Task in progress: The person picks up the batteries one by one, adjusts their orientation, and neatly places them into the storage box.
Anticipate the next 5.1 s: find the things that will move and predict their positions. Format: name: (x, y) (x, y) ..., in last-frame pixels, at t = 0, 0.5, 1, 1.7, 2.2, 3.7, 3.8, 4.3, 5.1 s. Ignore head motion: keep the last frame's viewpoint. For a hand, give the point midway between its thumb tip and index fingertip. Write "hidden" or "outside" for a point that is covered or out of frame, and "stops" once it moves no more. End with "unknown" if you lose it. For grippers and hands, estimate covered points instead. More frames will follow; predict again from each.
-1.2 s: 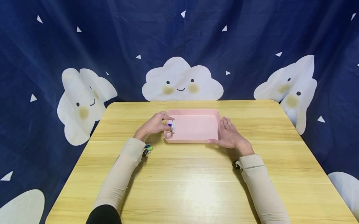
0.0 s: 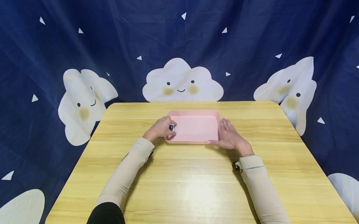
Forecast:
white battery: (146, 146) (146, 146) (146, 146) (146, 146) (146, 146) (146, 143) (146, 143) (147, 142) (150, 134)
left hand: (175, 130) (176, 131) (176, 130) (159, 123) (146, 134) (144, 145) (145, 145) (146, 143) (148, 135)

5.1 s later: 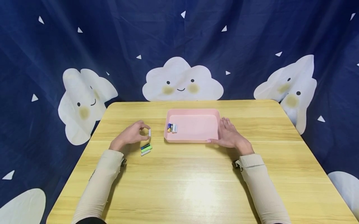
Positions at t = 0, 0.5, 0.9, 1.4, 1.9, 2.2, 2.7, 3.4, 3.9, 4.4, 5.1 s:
white battery: (150, 133) (151, 130) (149, 134) (149, 134) (151, 135) (164, 124) (178, 127) stops
dark blue battery: (145, 147) (145, 147) (145, 147) (145, 147) (145, 147) (145, 147) (145, 147) (145, 147) (145, 147) (141, 135) (140, 136)
left hand: (148, 134) (150, 132) (148, 136) (148, 136) (149, 136) (162, 125) (177, 129) (176, 127) (149, 128) (139, 135) (139, 137)

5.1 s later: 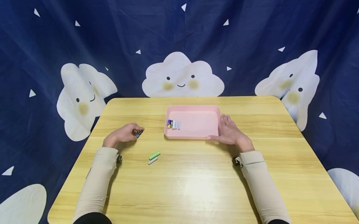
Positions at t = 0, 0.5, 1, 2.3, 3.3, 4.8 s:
dark blue battery: (140, 134) (140, 133) (142, 134) (143, 134) (165, 114) (181, 126)
left hand: (139, 134) (140, 134) (141, 135) (142, 135) (164, 115) (181, 127)

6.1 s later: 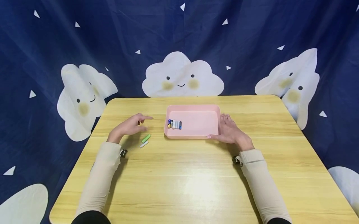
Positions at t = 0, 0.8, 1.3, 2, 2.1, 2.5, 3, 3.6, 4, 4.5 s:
green battery: (146, 139) (146, 139) (147, 139) (147, 133) (148, 131) (156, 122) (173, 116) (182, 123) (183, 126) (183, 126)
left hand: (149, 124) (144, 140) (146, 140) (147, 135) (148, 132) (156, 124) (172, 118) (182, 125) (183, 127) (176, 118)

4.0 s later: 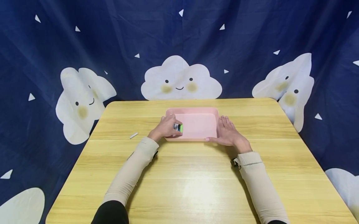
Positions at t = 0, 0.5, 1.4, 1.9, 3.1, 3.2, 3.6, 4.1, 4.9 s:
light gray battery: (134, 136) (134, 136) (130, 123) (136, 127) (142, 127) (144, 125) (158, 118) (173, 117) (185, 126)
left hand: (181, 130) (175, 120) (129, 126) (134, 129) (142, 129) (144, 127) (157, 119) (172, 118) (184, 128)

